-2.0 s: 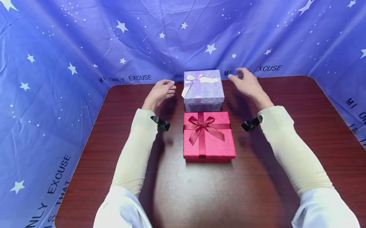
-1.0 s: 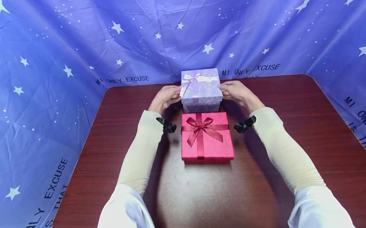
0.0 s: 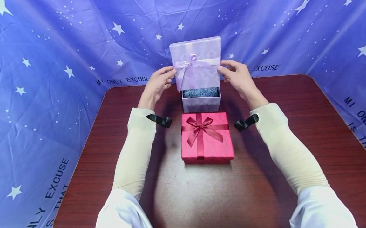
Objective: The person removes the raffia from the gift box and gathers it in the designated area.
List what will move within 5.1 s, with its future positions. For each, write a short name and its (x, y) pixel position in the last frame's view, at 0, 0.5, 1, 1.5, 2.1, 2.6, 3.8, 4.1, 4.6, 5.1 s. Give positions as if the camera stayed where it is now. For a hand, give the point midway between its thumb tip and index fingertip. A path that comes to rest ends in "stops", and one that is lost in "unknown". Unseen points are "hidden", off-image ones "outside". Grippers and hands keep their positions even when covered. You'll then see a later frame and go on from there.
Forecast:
purple gift box lid with ribbon: (196, 64) (182, 72) (174, 76) (157, 83) (148, 94) (149, 100) stops
bunch of light blue raffia: (201, 93) (201, 93) (201, 93) (201, 93) (201, 93) (201, 93) (201, 93) (201, 93) (201, 93) (193, 85)
left hand: (178, 68) (163, 64) (155, 76) (139, 84) (133, 97) (135, 103) (153, 83) (177, 85) (186, 92) (185, 93)
right hand: (221, 64) (212, 65) (199, 71) (178, 79) (167, 90) (166, 98) (170, 70) (188, 68) (199, 76) (196, 86)

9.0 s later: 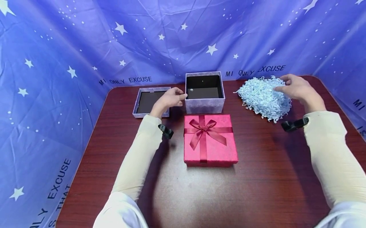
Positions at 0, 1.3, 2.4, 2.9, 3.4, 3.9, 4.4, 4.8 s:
red gift box lid with bow: (210, 139) (209, 139) (211, 135) (210, 115) (204, 99) (195, 89) (181, 92) (161, 105)
left hand: (187, 95) (190, 127) (190, 122) (185, 106) (181, 101) (171, 92) (154, 91) (138, 107)
right hand: (280, 81) (231, 125) (233, 121) (238, 108) (234, 96) (225, 90) (213, 90) (187, 106)

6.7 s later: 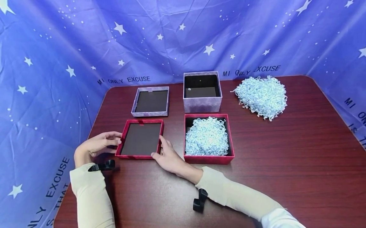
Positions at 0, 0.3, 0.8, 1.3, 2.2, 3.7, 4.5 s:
bunch of light blue raffia: (206, 137) (206, 137) (206, 137) (206, 137) (204, 142) (232, 117) (281, 131)
left hand: (123, 140) (122, 136) (146, 113) (188, 118) (190, 122) stops
right hand: (157, 144) (152, 146) (174, 122) (202, 123) (200, 142) (248, 105) (293, 117)

